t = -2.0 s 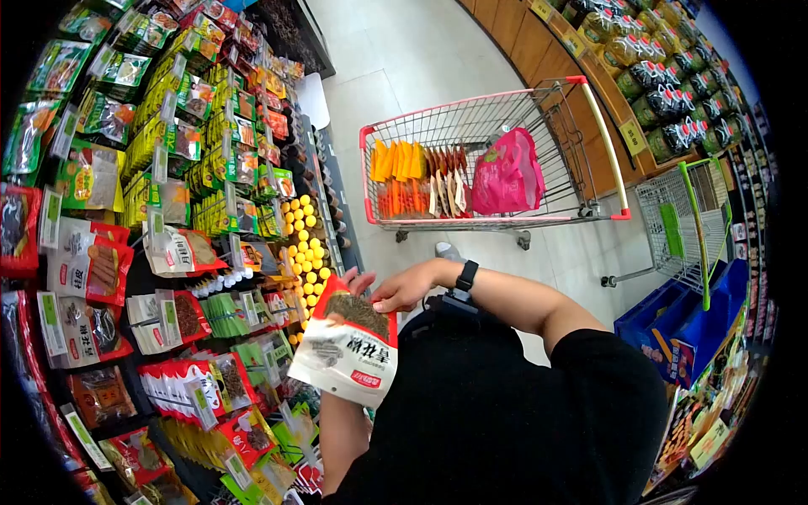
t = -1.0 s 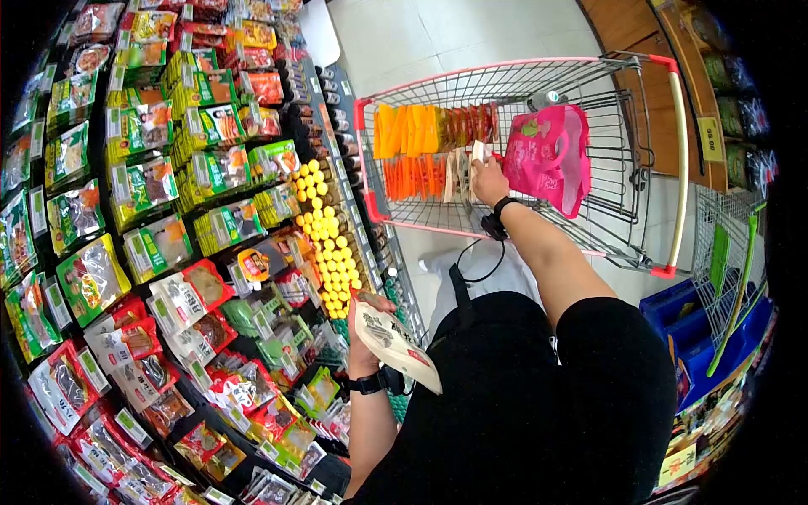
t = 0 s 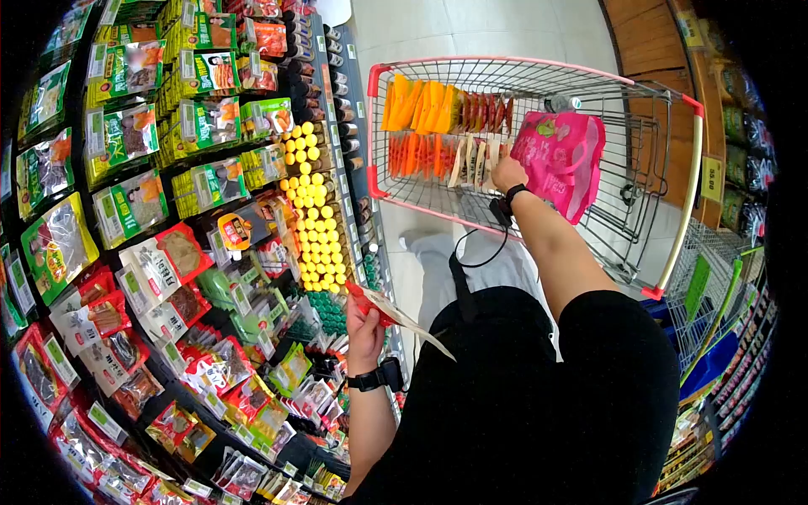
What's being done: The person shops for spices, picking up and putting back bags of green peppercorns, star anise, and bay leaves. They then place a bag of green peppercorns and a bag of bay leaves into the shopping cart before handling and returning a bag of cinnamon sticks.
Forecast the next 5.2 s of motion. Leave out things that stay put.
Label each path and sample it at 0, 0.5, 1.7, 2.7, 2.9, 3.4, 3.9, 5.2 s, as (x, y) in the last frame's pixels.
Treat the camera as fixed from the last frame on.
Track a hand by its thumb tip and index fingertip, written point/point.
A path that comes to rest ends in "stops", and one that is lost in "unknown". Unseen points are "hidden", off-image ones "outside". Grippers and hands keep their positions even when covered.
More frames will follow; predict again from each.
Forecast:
red and white bag of green peppercorns: (396, 317) (406, 303) (429, 271) (431, 277) (435, 273) (451, 223) (475, 232) (528, 171)
left hand: (372, 305)/(367, 291) (385, 297)/(370, 269) (417, 260)/(403, 242) (417, 268)/(402, 247) (420, 263)/(405, 239) (438, 231)/(423, 203) (464, 234)/(461, 220) (416, 233)/(419, 236)
right hand: (495, 166)/(503, 165) (503, 177)/(503, 174) (500, 144)/(491, 150) (501, 159)/(500, 158) (507, 155)/(505, 162) (470, 234)/(461, 201) (487, 231)/(479, 203) (537, 182)/(522, 159)

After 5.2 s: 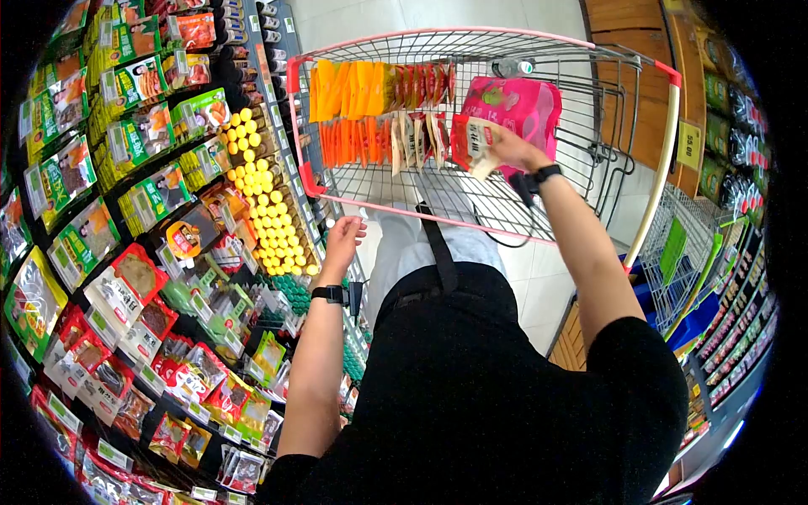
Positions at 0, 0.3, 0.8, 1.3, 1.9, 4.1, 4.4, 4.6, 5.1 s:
red and white bag of green peppercorns: (475, 144) (444, 142) (443, 140) (443, 149) hidden hidden hidden hidden hidden
left hand: (357, 219)/(361, 221) (370, 244)/(371, 242) (365, 249)/(366, 247) (361, 259)/(362, 256) (343, 311)/(350, 311) unknown
right hand: (485, 154)/(468, 130) (445, 147)/(434, 127) (437, 142)/(437, 132) (456, 156)/(452, 158) (307, 260)/(303, 257) unknown

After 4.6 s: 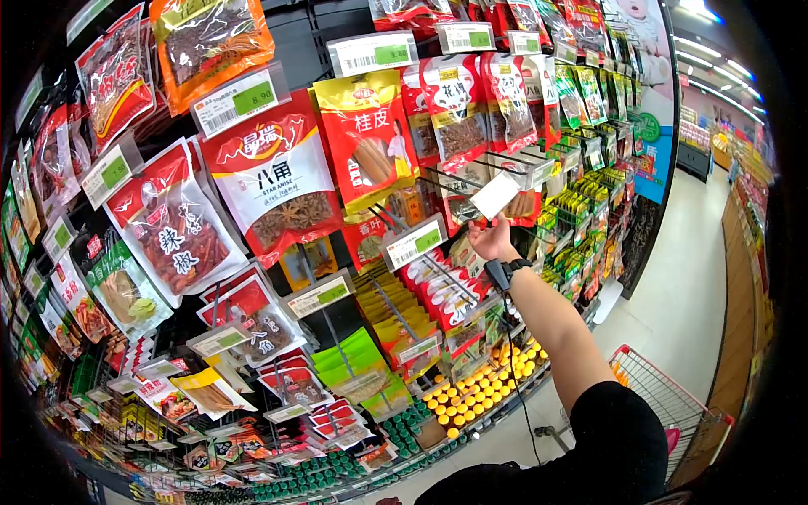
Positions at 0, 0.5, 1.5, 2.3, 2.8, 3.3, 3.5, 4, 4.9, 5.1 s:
red and white bag of green peppercorns: (470, 199) (471, 200) (499, 383) (539, 402) (526, 409) (514, 415) (515, 420) (520, 423) (593, 415) (628, 408)
left hand: (391, 492)/(394, 492) (399, 497)/(400, 495) (436, 450)/(445, 456) (533, 407)/(525, 392) (533, 422)/(510, 393) (509, 438)/(512, 427) (505, 444)/(510, 433) (515, 442)/(518, 433) (582, 415)/(584, 407) (592, 410)/(592, 399)
right hand: (495, 206)/(475, 212) (488, 218)/(483, 221) (541, 383)/(530, 378) (574, 399)/(550, 407) (539, 421)/(534, 412) (524, 428)/(521, 421) (519, 434)/(518, 432) (522, 442)/(519, 437) (603, 425)/(597, 415) (638, 417)/(635, 409)

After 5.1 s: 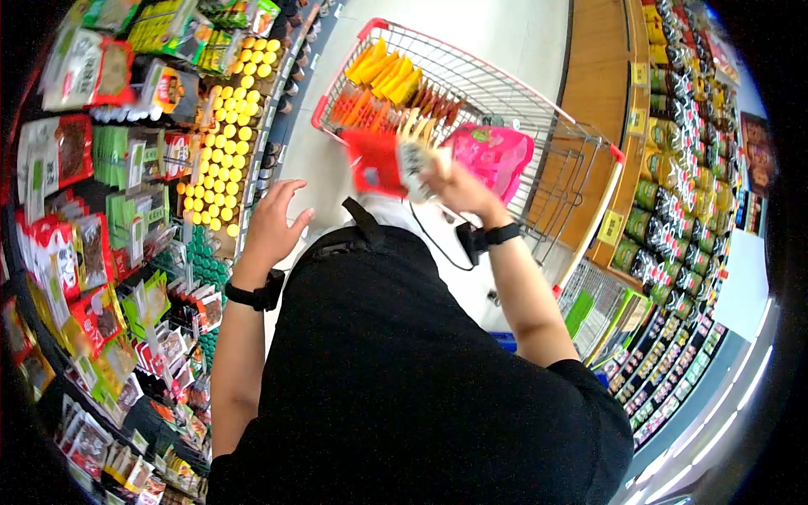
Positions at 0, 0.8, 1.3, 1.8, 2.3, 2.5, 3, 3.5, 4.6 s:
red and white bag of green peppercorns: (395, 167) (450, 153) (434, 149) (442, 153) (437, 150) (437, 150) hidden hidden hidden
left hand: (310, 212)/(303, 188) (341, 206)/(334, 191) (336, 224)/(328, 212) (336, 222)/(329, 210) (297, 241)/(294, 225) (267, 253)/(263, 242) (243, 286)/(243, 284) (225, 295)/(231, 293) (236, 315)/(242, 311)
right hand: (424, 179)/(413, 162) (452, 160)/(449, 145) (432, 155)/(435, 143) (433, 149)/(435, 154) (439, 155)/(435, 156) (434, 159)/(428, 157) (160, 206)/(161, 200) unknown

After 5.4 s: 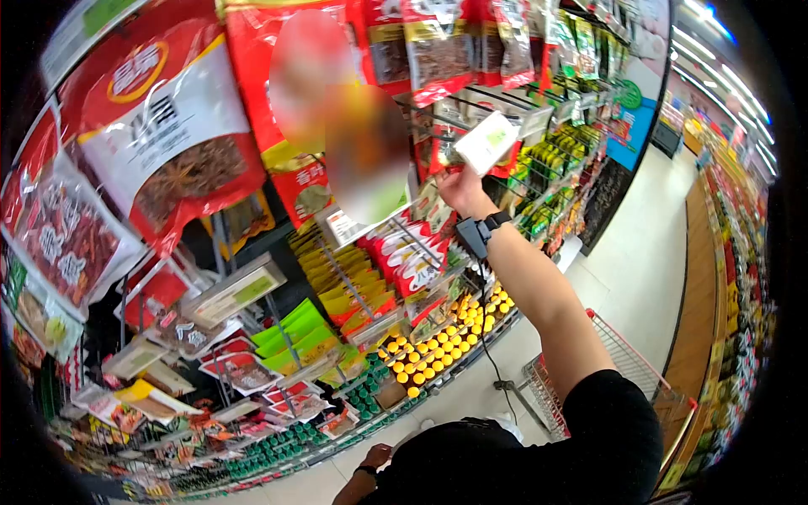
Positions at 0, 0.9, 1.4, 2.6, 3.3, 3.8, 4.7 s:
red and white bag of green peppercorns: (457, 139) (557, 271) (602, 378) (623, 388) (639, 381) (609, 367) (641, 391)
left hand: (392, 448)/(396, 449) (413, 409)/(412, 413) (457, 410)/(457, 408) (613, 402)/(615, 390) (624, 385)/(639, 366) (600, 357)/(605, 338) (583, 342)/(583, 336)
right hand: (465, 147)/(450, 145) (583, 270)/(567, 262) (613, 379)/(610, 380) (614, 415)/(614, 412) (645, 399)/(628, 386) (606, 394)/(605, 387) (644, 398)/(644, 396)

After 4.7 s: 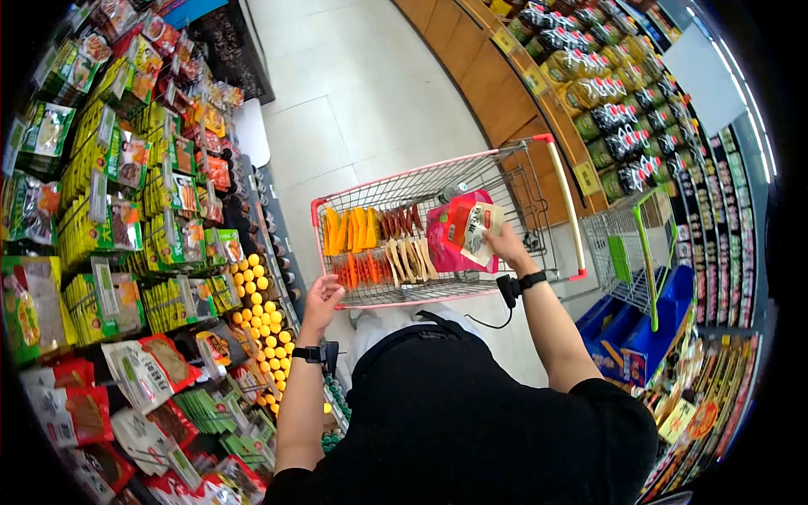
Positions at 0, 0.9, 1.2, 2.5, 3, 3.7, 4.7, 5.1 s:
red and white bag of green peppercorns: (471, 230) (433, 257) (431, 266) (442, 275) stops
left hand: (344, 290)/(338, 276) (407, 347)/(402, 344) (406, 341)/(400, 338) (393, 411)/(393, 410) (400, 417)/(399, 415) (405, 404)/(405, 402) (415, 396)/(413, 397) (423, 394)/(421, 394)
right hand: (483, 233)/(480, 226) (434, 254)/(432, 252) (448, 257)/(445, 261) (467, 314)/(463, 303) (490, 312)/(494, 305) (497, 309)/(494, 296) (461, 292)/(466, 288) (479, 310)/(474, 303)

